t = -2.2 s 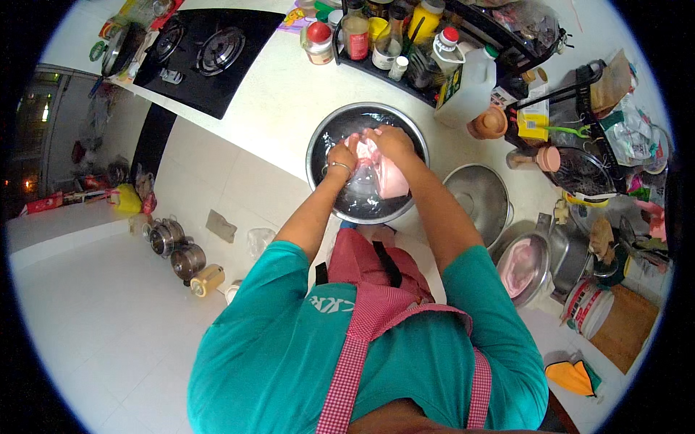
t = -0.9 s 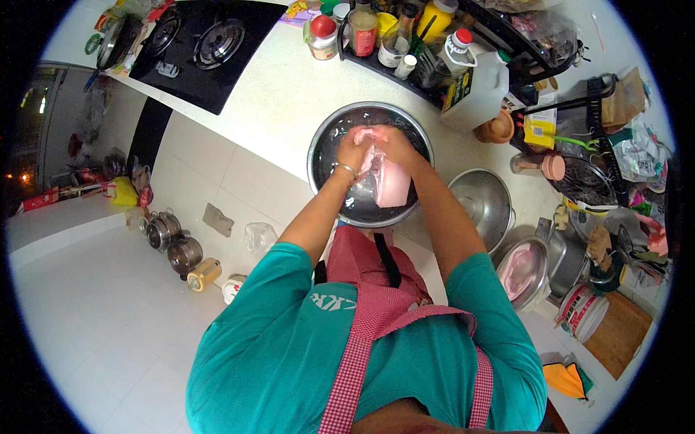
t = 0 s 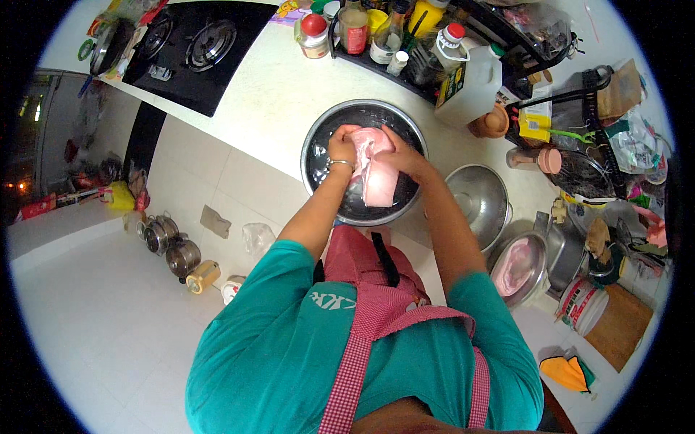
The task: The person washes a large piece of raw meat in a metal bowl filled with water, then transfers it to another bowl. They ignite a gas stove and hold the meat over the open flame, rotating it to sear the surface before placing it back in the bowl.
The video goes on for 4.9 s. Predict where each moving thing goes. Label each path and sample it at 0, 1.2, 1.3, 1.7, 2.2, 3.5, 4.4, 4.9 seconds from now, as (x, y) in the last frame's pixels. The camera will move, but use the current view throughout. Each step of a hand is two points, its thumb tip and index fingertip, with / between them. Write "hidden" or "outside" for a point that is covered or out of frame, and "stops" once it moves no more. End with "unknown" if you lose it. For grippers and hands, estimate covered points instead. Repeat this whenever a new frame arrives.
slab of raw pork belly: (375, 164) (354, 159) (355, 159) (353, 152) (360, 164) (361, 165) (362, 166) (367, 164)
left hand: (348, 136)/(357, 129) (333, 129)/(342, 143) (331, 130)/(341, 143) (356, 149)/(339, 144) (348, 130)/(350, 139) (347, 137)/(348, 124) (346, 138)/(343, 125) (354, 140)/(341, 125)
right hand: (375, 157)/(382, 130) (363, 187)/(368, 152) (363, 193)/(370, 155) (360, 186)/(365, 164) (372, 161)/(372, 156) (374, 153)/(389, 141) (375, 156)/(384, 138) (379, 144)/(387, 144)

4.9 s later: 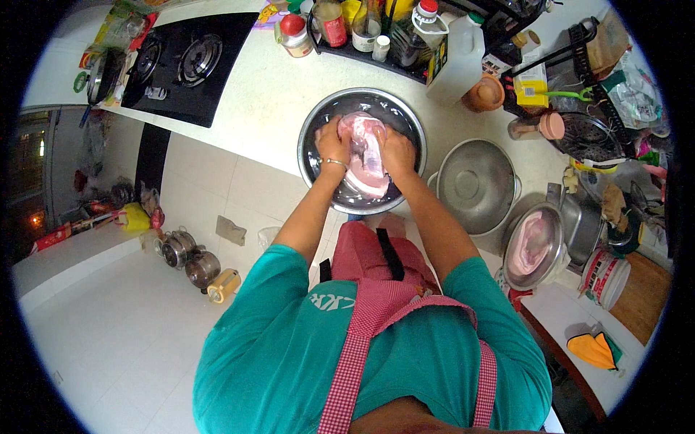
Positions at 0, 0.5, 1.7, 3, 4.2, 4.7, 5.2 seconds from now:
slab of raw pork belly: (366, 153) (356, 144) (354, 155) (352, 139) (337, 138) (344, 139) (373, 143)
left hand: (350, 131)/(335, 118) (364, 164)/(321, 149) (344, 143)/(335, 134) (324, 123)/(322, 92) (334, 131)/(335, 115) (338, 129)/(334, 106) (366, 127)/(363, 102)
right hand: (374, 131)/(383, 131) (369, 162)/(380, 125) (381, 157)/(372, 140) (376, 139)/(378, 120) (339, 161)/(369, 116) (343, 150)/(359, 133) (372, 152)/(385, 129)

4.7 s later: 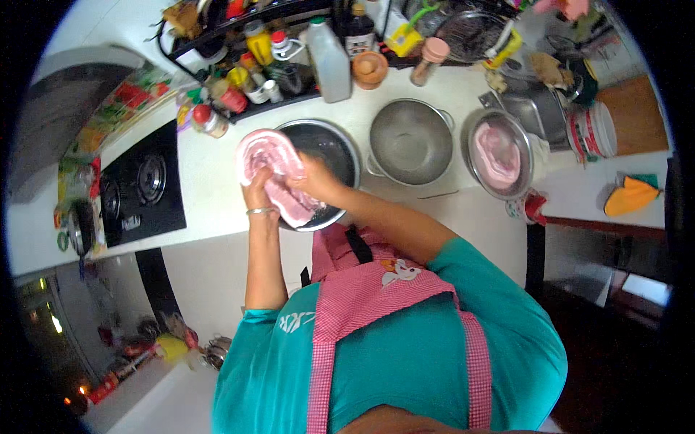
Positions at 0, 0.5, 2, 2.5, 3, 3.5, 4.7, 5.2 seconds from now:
slab of raw pork belly: (277, 171) (293, 160) (407, 150) stops
left hand: (269, 168)/(259, 154) (284, 153)/(275, 137) (478, 160)/(471, 154) (471, 128)/(486, 134) (493, 147)/(476, 148) (481, 132)/(480, 138) (467, 140)/(472, 148) (481, 153)/(476, 158)
right hand: (283, 181)/(289, 162) (300, 167)/(301, 146) (479, 175)/(484, 150) (494, 166)/(491, 147) (499, 150)/(496, 143) (502, 169)/(507, 142) (484, 163)/(496, 163) (489, 161)/(486, 160)

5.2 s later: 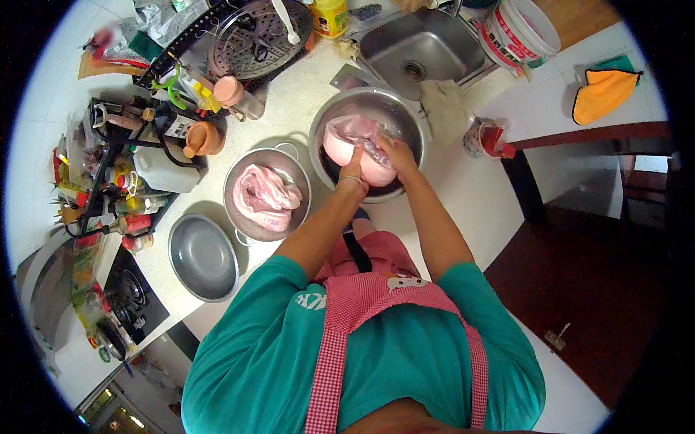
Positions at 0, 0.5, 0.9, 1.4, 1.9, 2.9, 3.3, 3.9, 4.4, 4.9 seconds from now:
slab of raw pork belly: (361, 148) (357, 144) (359, 145) (364, 143) (368, 153) (371, 145) (373, 144) (378, 123) (357, 122) (361, 115)
left hand: (357, 144)/(363, 147) (337, 142)/(362, 145) (337, 150)/(356, 154) (351, 125)/(361, 124) (351, 121)/(361, 123) (361, 142)/(344, 126) (359, 141)/(349, 130) (398, 160)/(360, 116) (360, 128)/(357, 114) (357, 114)/(358, 105)
right hand: (375, 144)/(378, 141) (373, 155)/(380, 147) (381, 143)/(380, 142) (371, 170)/(371, 144) (380, 186)/(377, 163) (369, 138)/(375, 116) (374, 112)/(375, 114) (366, 107)/(372, 95) (371, 164)/(384, 129) (386, 140)/(388, 131)

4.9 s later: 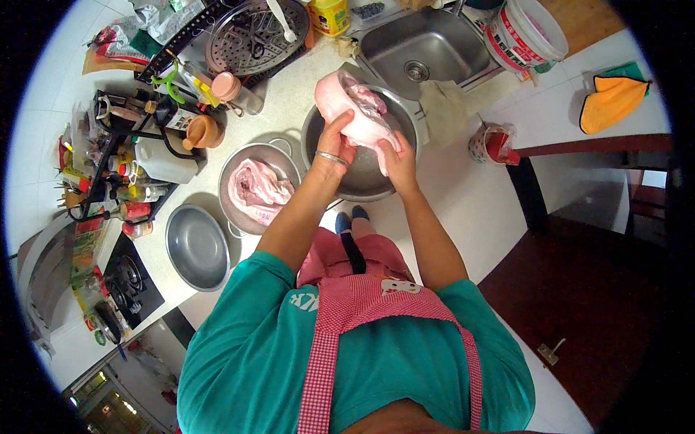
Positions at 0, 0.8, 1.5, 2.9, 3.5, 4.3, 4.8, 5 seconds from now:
slab of raw pork belly: (354, 114) (355, 121) (290, 156) (210, 238) (205, 241) (214, 234) (209, 237) (206, 236)
left hand: (349, 112)/(352, 104) (352, 120)/(353, 111) (290, 176)/(277, 148) (215, 250)/(203, 242) (220, 258)/(210, 251) (232, 234)/(232, 230) (225, 239)/(227, 236) (219, 240)/(220, 233)
right hand: (379, 140)/(382, 131) (394, 133)/(391, 134) (323, 190)/(325, 145) (216, 238)/(206, 217) (210, 220)/(217, 211) (218, 224)/(226, 216) (213, 248)/(210, 230) (219, 237)/(218, 222)

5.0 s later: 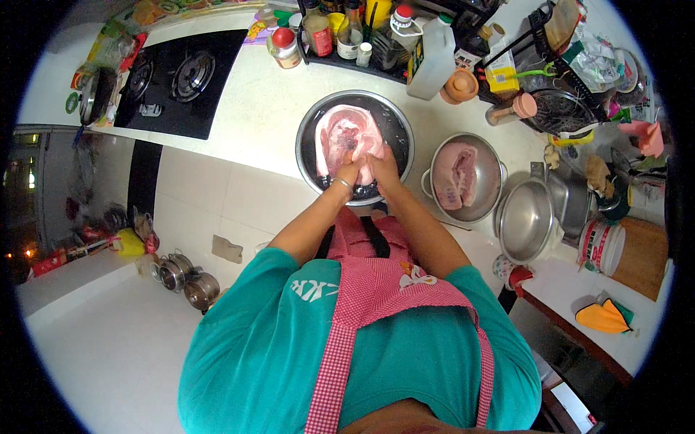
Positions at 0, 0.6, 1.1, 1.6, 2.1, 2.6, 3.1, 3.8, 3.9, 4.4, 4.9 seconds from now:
slab of raw pork belly: (349, 139) (346, 141) (346, 141) (350, 145) (347, 146) (351, 151) (353, 151) stops
left hand: (364, 158)/(362, 151) (354, 153)/(354, 155) (365, 145)/(355, 142) (361, 142)/(355, 146) (361, 140)/(354, 140) (355, 134)/(350, 150) (360, 144)/(362, 144) (356, 141)/(359, 141) (347, 129)/(358, 129) (362, 144)/(359, 146) (331, 146)/(338, 147)
right hand: (365, 155)/(372, 142) (369, 155)/(367, 141) (376, 148)/(372, 148) (377, 130)/(376, 133) (367, 141)/(371, 128) (374, 126)/(371, 127) (366, 125)/(367, 124) (355, 131)/(357, 119) (359, 127)/(362, 121) (346, 132)/(341, 117) (350, 132)/(353, 125)

